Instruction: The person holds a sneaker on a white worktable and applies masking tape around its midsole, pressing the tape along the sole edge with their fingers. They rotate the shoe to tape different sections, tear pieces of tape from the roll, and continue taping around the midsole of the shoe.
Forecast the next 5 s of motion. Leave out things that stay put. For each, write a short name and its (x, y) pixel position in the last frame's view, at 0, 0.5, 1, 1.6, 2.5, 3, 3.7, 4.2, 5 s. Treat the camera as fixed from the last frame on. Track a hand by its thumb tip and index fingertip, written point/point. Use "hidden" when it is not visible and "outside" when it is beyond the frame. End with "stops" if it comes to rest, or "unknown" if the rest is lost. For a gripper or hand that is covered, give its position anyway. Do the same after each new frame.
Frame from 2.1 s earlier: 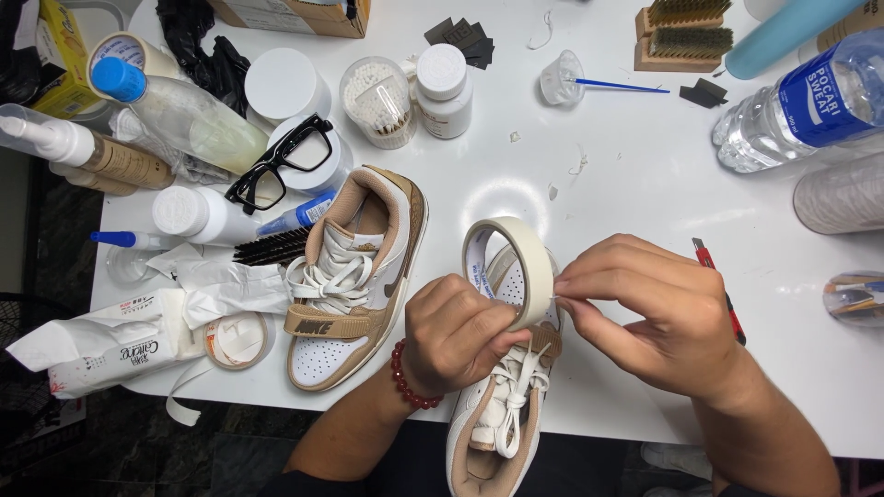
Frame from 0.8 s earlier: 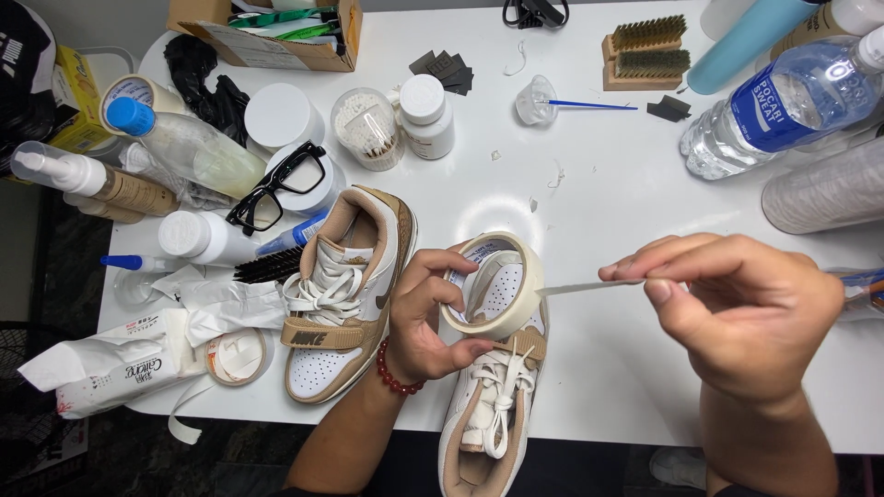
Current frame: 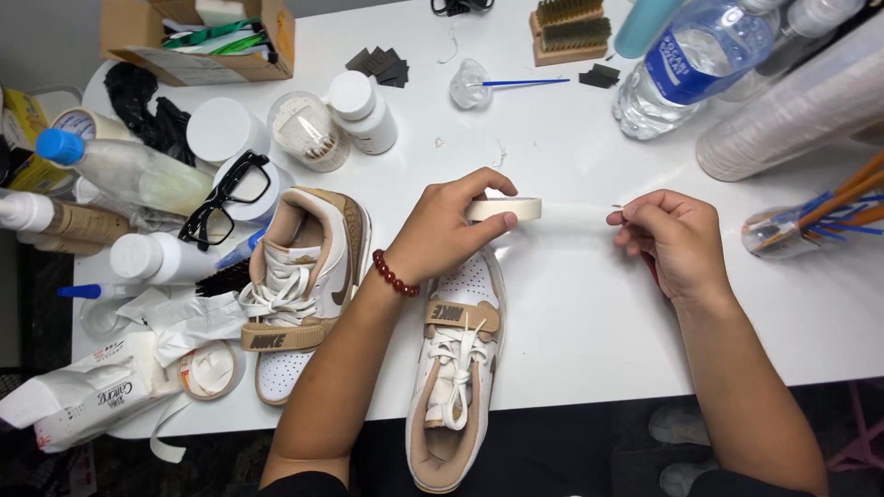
roll of cream masking tape: (503, 210) (534, 229) (515, 217) (547, 240) hidden hidden hidden hidden hidden
red utility knife: (634, 231) (634, 231) (634, 231) (634, 231) (578, 285) (573, 282) hidden hidden hidden
thin scrap of masking tape: (577, 215) (608, 243) (587, 243) (589, 253) (596, 258) (599, 259) (597, 268) (597, 270) (592, 284)
left hand: (513, 222)/(511, 199) (535, 236)/(549, 226) (533, 216)/(501, 211) (550, 262)/(536, 245) (559, 265)/(531, 249) (569, 273)/(533, 254) (561, 273)/(530, 256) (558, 270)/(561, 247) (556, 277)/(553, 245)
right hand: (633, 209)/(625, 213) (647, 248)/(645, 252) (635, 259)/(639, 259) (628, 263)/(630, 257) (569, 296)/(578, 260) (569, 289)/(567, 267) (563, 301)/(565, 276) (556, 302)/(565, 272) (556, 308)/(563, 288)

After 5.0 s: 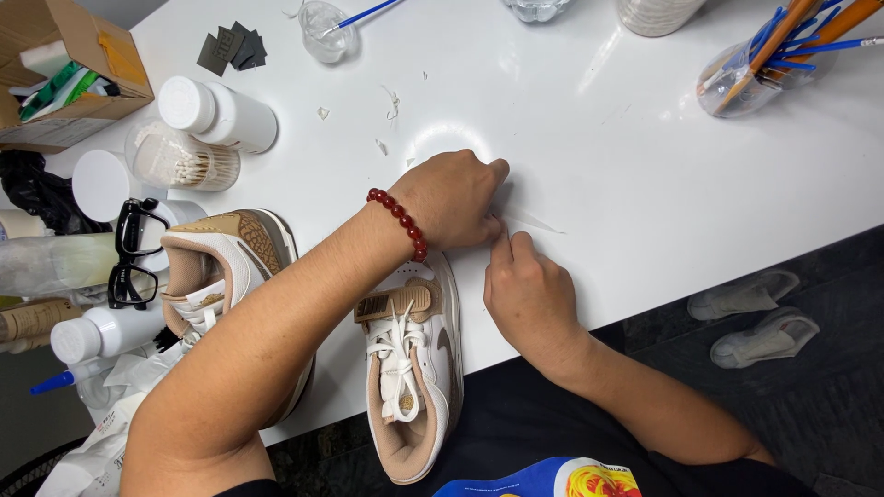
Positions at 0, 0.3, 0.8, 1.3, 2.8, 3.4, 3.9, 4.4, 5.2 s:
roll of cream masking tape: hidden hidden (482, 205) (456, 188) (267, 285) (364, 184) (433, 172) (271, 312) (311, 310)
white and tan Nike sneaker: (412, 359) (412, 359) (412, 359) (412, 359) (412, 359) (412, 359) (405, 351) (347, 400) (336, 399)
red utility knife: hidden hidden (527, 197) (546, 172) (116, 195) stops
thin scrap of masking tape: (533, 221) (540, 207) (528, 196) (510, 181) (90, 324) stops
left hand: (488, 229)/(476, 192) (485, 230)/(485, 186) (475, 232)/(485, 183) (449, 212)/(461, 170) (253, 283)/(197, 260) (266, 271)/(176, 238) (346, 289)/(335, 231) (316, 461)/(244, 392) (272, 462)/(233, 373)
right hand: (504, 259)/(506, 234) (510, 266)/(506, 231) (518, 204)/(539, 215) (537, 181)/(549, 167) (403, 79)/(414, 72) (379, 195)/(369, 167) (416, 142)/(407, 128) (311, 294)/(240, 267) (366, 326)/(280, 322)

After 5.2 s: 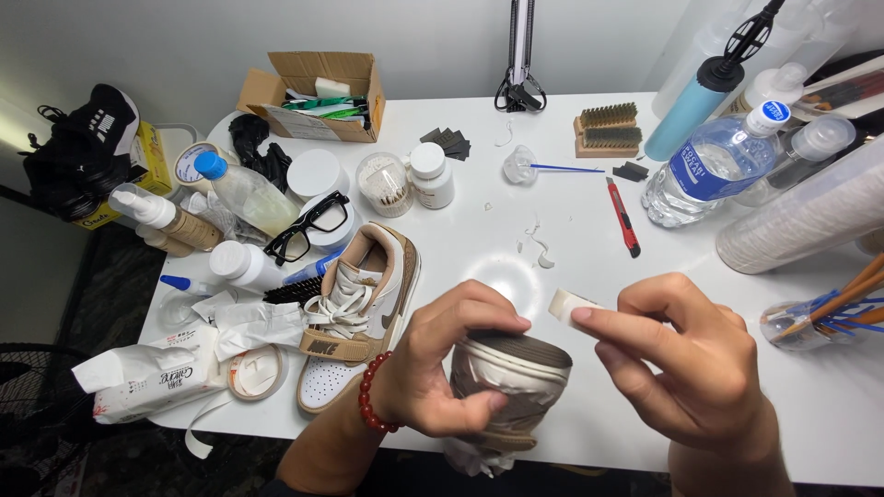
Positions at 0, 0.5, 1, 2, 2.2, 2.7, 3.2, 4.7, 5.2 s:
roll of cream masking tape: (587, 312) (586, 273) (575, 275) (594, 369) (597, 397) (602, 422) (614, 429) (600, 440) (599, 446)
white and tan Nike sneaker: (506, 393) (459, 348) (443, 323) (467, 339) (484, 341) (505, 358) (517, 361) (522, 371) (524, 377)
left hand: (494, 399)/(517, 324) (438, 314)/(453, 269) (430, 263)/(455, 221) (497, 328)/(493, 248) (508, 359)/(507, 275) (523, 374)/(525, 307) (524, 354)/(533, 319) (530, 367)/(524, 344) (533, 361)/(530, 345)
right hand: (602, 341)/(584, 306) (597, 278)/(574, 234) (582, 262)/(575, 248) (582, 319)/(579, 309) (574, 342)/(573, 345) (568, 351)/(568, 346) (570, 342)/(569, 335) (571, 373)/(569, 362) (570, 382)/(567, 373)

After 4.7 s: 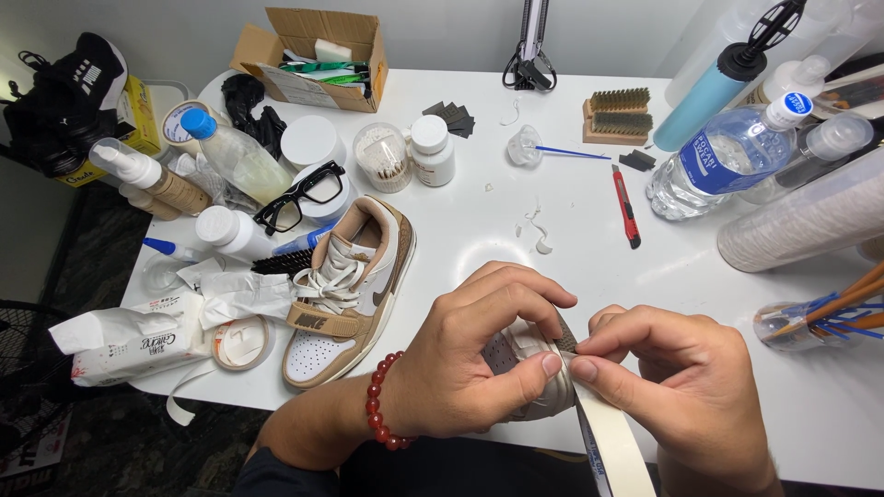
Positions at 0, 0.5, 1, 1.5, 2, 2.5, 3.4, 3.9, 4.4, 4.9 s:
roll of cream masking tape: (610, 442) (610, 448) (607, 453) (607, 453) (603, 453) (603, 455) (618, 462) (609, 462) (616, 461) (618, 457)
left hand: (548, 365)/(543, 341) (552, 359)/(549, 342) (550, 364)/(546, 347) (549, 366)/(546, 349) (543, 362)/(542, 346) (555, 367)/(548, 334) (557, 362)/(550, 335) (552, 354)/(538, 327) (539, 344)/(536, 322) (548, 353)/(543, 335)
right hand: (584, 372)/(583, 360) (583, 381)/(581, 372) (579, 388)/(584, 380) (580, 394)/(586, 386) (578, 392)/(583, 384) (575, 390)/(583, 377) (583, 394)/(581, 350) (585, 393)/(578, 345) (582, 394)/(574, 350) (583, 384)/(582, 345)

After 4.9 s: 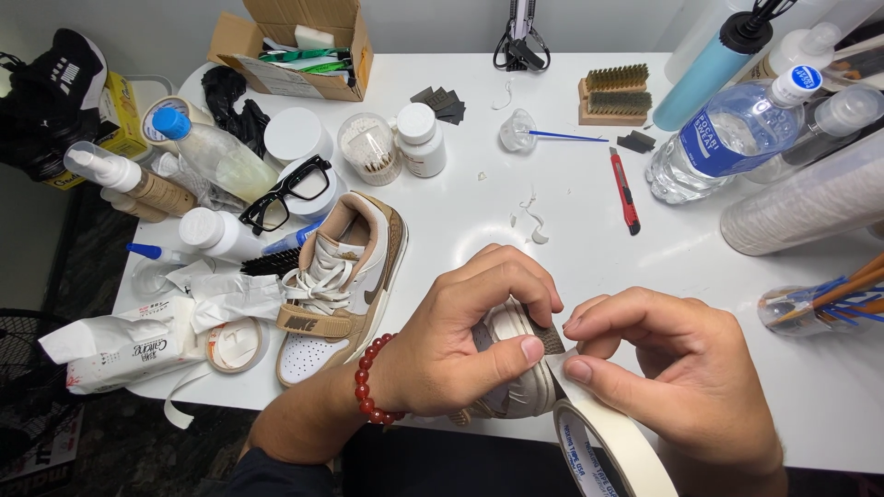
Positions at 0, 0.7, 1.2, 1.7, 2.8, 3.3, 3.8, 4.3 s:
roll of cream masking tape: (612, 450) (593, 450) (593, 451) (594, 452) (601, 453) (594, 452) (574, 398) (606, 394)
white and tan Nike sneaker: (514, 359) (513, 359) (513, 360) (514, 361) (521, 361) (520, 356) (470, 336) (481, 337)
left hand: (535, 350)/(531, 330) (539, 359)/(526, 327) (538, 359)/(527, 327) (536, 360)/(529, 326) (536, 357)/(541, 325) (540, 359)/(540, 314) (499, 287)/(507, 268) (508, 290)/(517, 272)
right hand: (576, 376)/(574, 336) (573, 375)/(569, 345) (574, 376)/(573, 347) (569, 378)/(568, 346) (568, 382)/(592, 366) (566, 381)/(586, 361) (591, 418)/(570, 323) (600, 415)/(598, 338)

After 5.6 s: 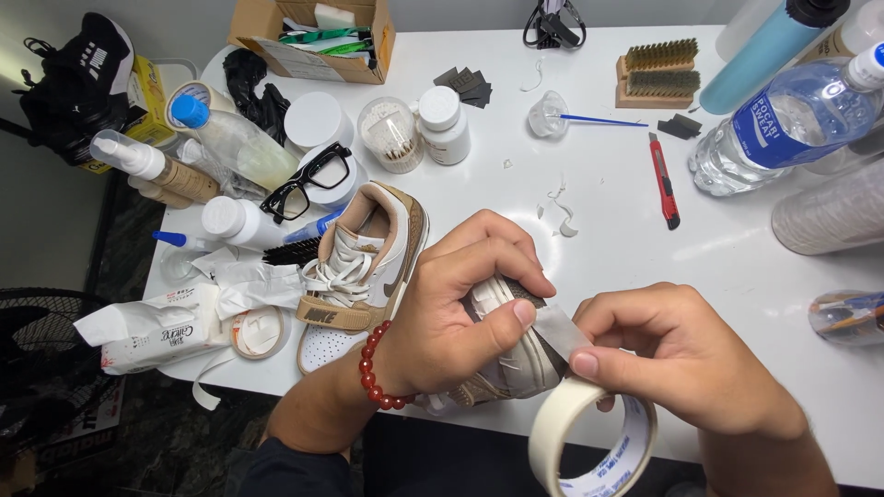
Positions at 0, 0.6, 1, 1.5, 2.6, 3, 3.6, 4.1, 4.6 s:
roll of cream masking tape: (594, 439) (639, 450) (630, 451) (624, 452) stops
left hand: (523, 312)/(539, 292) (536, 317)/(549, 310) (547, 326)/(548, 310) (535, 327)/(543, 306) (518, 313)/(540, 305) (550, 332)/(546, 304) (529, 309)/(523, 296) (526, 310)/(520, 297) (523, 325)/(524, 290)
right hand: (579, 364)/(578, 374) (575, 361)/(586, 397) (564, 367)/(579, 391) (562, 369)/(574, 396) (561, 363)/(576, 390) (559, 367)/(574, 394) (555, 361)/(564, 389) stops

